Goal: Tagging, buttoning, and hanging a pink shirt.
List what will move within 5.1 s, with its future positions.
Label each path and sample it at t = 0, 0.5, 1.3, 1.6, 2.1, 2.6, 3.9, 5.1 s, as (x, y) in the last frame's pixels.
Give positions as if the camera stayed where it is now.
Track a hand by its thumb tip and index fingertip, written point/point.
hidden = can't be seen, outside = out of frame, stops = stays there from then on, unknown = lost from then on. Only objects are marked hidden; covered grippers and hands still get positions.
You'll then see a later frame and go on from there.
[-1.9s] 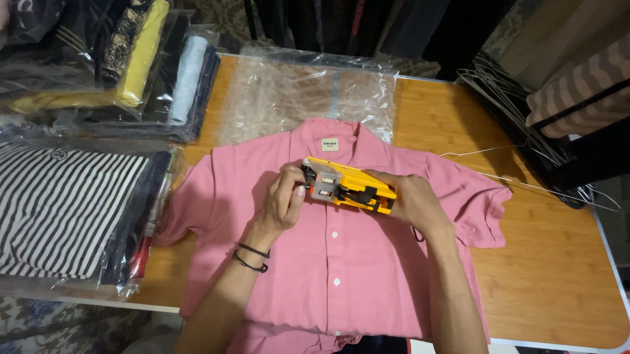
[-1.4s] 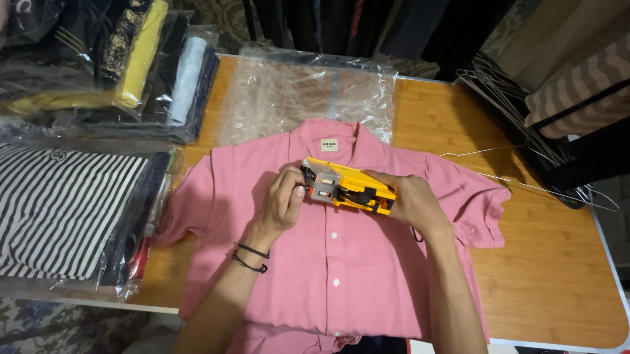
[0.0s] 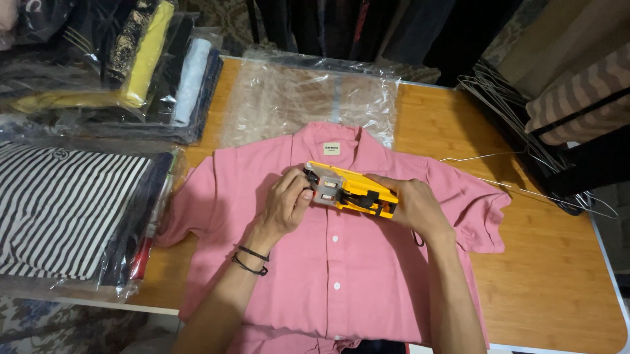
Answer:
yellow price label gun: (353, 191) (354, 192) (351, 189) (371, 166) (345, 166) (347, 168) (386, 185) (538, 269)
left hand: (309, 190)/(306, 191) (311, 193)/(309, 190) (300, 185)/(302, 174) (308, 180)/(301, 164) (320, 198)/(316, 177) (322, 201)/(319, 177) (326, 202)/(324, 178) (441, 230)/(442, 208)
right hand: (369, 211)/(367, 176) (370, 210)/(367, 176) (368, 217)/(375, 199) (373, 208)/(373, 201) (340, 205)/(339, 212) (347, 203)/(344, 212) (391, 228)/(395, 227) (521, 307)/(560, 313)

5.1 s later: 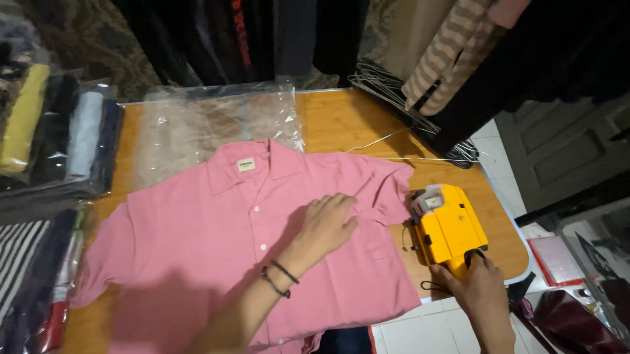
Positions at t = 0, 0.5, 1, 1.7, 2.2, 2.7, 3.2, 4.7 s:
pink short-sleeved shirt: (263, 253) (263, 253) (263, 253) (263, 253) (263, 253) (263, 253) (263, 253) (275, 258)
white wire hanger: (379, 148) (397, 146) (404, 143) (380, 142) (357, 205) (323, 237) (305, 109) (286, 165)
left hand: (354, 218)/(350, 199) (383, 155)/(382, 138) (397, 138)/(386, 132) (356, 131)/(344, 141) (313, 189)/(299, 197) (277, 238)/(268, 245) (230, 164)/(205, 161) (177, 175)/(186, 168)
right hand: (439, 266)/(470, 260) (394, 187)/(418, 161) (390, 192)/(409, 176) (392, 191)/(408, 180) (396, 193)/(405, 179) (320, 216)/(320, 223) (315, 104)/(309, 120) (308, 147)/(311, 163)

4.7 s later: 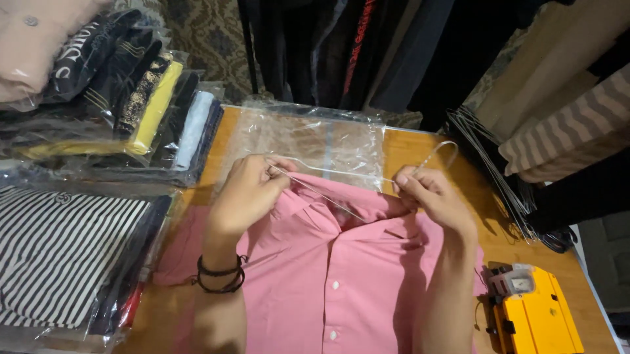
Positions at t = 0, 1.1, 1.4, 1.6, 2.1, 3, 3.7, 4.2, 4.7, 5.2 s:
white wire hanger: (382, 192) (394, 202) (399, 192) (398, 193) (396, 197) (383, 190) (397, 189) (397, 195) (391, 197) (387, 181)
left hand: (286, 179)/(292, 173) (298, 166)/(300, 158) (285, 166)/(298, 152) (290, 160)/(303, 150) (299, 163)/(295, 145) (291, 168)/(295, 162) (299, 158)/(308, 147) (300, 160)/(308, 148) (304, 168)/(296, 148) (293, 148)/(299, 148)
right hand: (403, 177)/(402, 193) (424, 196)/(424, 210) (425, 188)/(420, 201) (425, 192)/(421, 204) (422, 190)/(418, 198) (412, 187)/(406, 185) (418, 193)/(413, 189) (419, 193)/(416, 197) (413, 195)/(409, 198) (411, 177)/(406, 176)

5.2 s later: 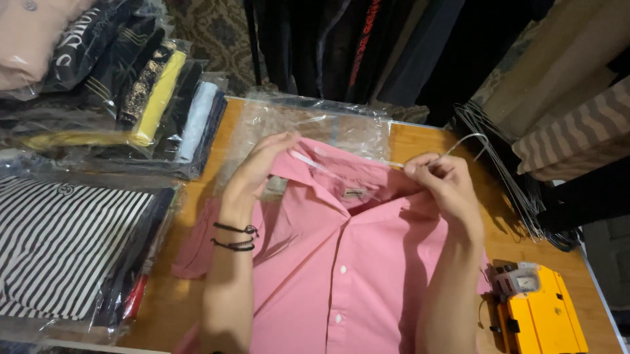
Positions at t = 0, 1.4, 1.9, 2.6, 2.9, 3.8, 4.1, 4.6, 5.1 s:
pink short-sleeved shirt: (342, 265) (328, 278) (328, 278) (328, 275) stops
white wire hanger: (390, 173) (334, 143) (325, 143) (336, 152) stops
left hand: (294, 139)/(300, 138) (301, 219)/(289, 184) (287, 213)/(287, 183) (334, 229)/(341, 212) (330, 230)/(337, 215) (330, 233)/(328, 227) (331, 236)/(327, 230) (331, 239)/(330, 232) (331, 233)/(329, 224)
right hand: (414, 170)/(409, 169) (337, 127)/(338, 129) (347, 149)/(348, 135) (340, 228)/(342, 223) (341, 232)/(341, 227) (339, 233)/(338, 227) (339, 231)/(336, 231) (336, 234)/(335, 235) (339, 229)/(341, 233)

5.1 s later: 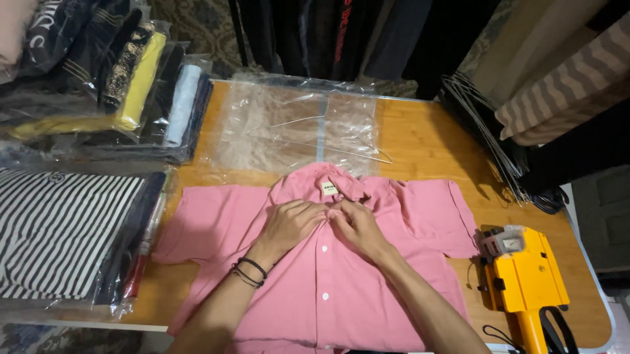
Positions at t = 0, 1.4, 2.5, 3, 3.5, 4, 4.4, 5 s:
pink short-sleeved shirt: (324, 256) (322, 254) (327, 259) (322, 260) (318, 259) (314, 264) (316, 262) (320, 264)
white wire hanger: (325, 135) (325, 135) (329, 132) (332, 126) (387, 163) (340, 191) (359, 202) (308, 176)
left hand: (324, 217)/(322, 209) (319, 214)/(319, 209) (301, 197)/(286, 176) (294, 192)/(287, 174) (286, 180)/(277, 169) (295, 192)/(284, 188) (281, 180)/(272, 179) (320, 221)/(320, 219)
right hand: (332, 213)/(334, 217) (333, 211)/(328, 209) (338, 126)/(345, 119) (341, 109)/(338, 103) (390, 124)/(403, 145) (328, 162)/(334, 166) (351, 175)/(351, 182) (302, 170)/(305, 176)

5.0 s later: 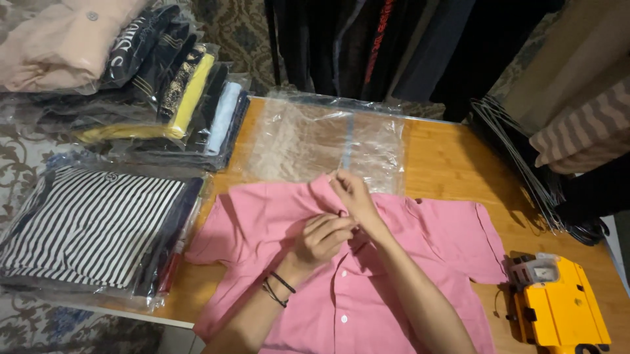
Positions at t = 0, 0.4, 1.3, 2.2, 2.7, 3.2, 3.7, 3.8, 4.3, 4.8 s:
white wire hanger: (335, 187) (343, 179) (329, 193) (291, 175) (318, 186) (324, 173) stops
left hand: (346, 231)/(346, 229) (303, 188)/(291, 180) (284, 180)/(275, 184) (256, 173)/(249, 180) (279, 180)/(268, 182) (301, 179)/(296, 178) (330, 225)/(331, 220) (331, 228)/(332, 222) (336, 244)/(334, 237) (350, 231)/(344, 227)
right hand: (329, 181)/(331, 187) (336, 177)/(339, 189) (403, 203)/(407, 202) (348, 219)/(362, 218) (396, 191)/(403, 203) (359, 205)/(366, 204) (338, 231)/(345, 230) (348, 229)/(352, 233) (355, 235)/(356, 237) (351, 230)/(362, 243)

